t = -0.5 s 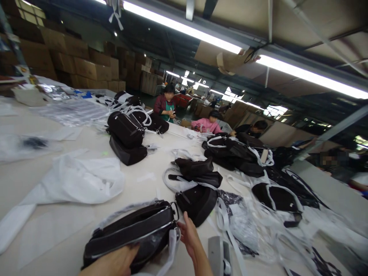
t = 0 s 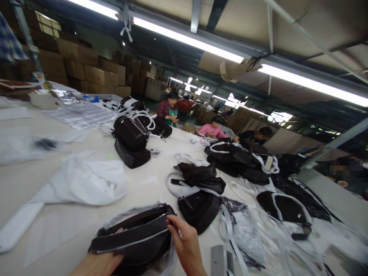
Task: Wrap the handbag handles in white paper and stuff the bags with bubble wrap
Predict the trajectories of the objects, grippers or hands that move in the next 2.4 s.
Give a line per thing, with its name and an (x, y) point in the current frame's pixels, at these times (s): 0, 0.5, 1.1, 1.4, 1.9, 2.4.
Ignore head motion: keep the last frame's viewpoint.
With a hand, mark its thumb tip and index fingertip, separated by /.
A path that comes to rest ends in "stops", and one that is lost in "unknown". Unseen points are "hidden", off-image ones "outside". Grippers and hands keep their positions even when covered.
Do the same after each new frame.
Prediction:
black handbag with wrapped handles: (135, 239) (124, 253) (114, 263) (144, 258) (140, 258) (137, 252)
right hand: (170, 225)/(166, 219) (161, 264)/(155, 262) (169, 228)/(168, 239) (194, 235)/(190, 239) outside/(162, 267) (177, 268)/(173, 266)

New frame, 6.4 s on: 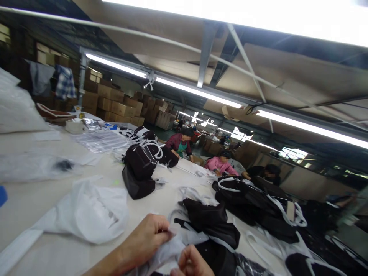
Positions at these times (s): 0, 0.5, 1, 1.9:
black handbag with wrapped handles: (161, 272) outside outside outside
white paper strip: (173, 239) (176, 248) (179, 250) (176, 244)
left hand: (173, 235)/(166, 246) (178, 239)/(179, 246) (174, 246)/(180, 258) (168, 244)/(178, 252)

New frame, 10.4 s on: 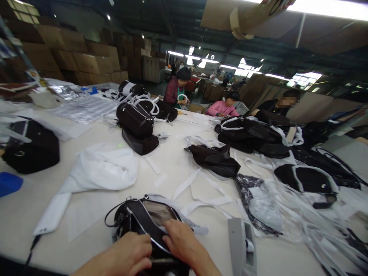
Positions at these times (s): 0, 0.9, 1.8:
bubble wrap wad: hidden (142, 235) (143, 245)
left hand: (150, 247)/(147, 253) (130, 240)/(143, 207) (132, 250)/(135, 229)
right hand: (165, 241)/(163, 234) (167, 232)/(165, 224) (155, 255)/(151, 248)

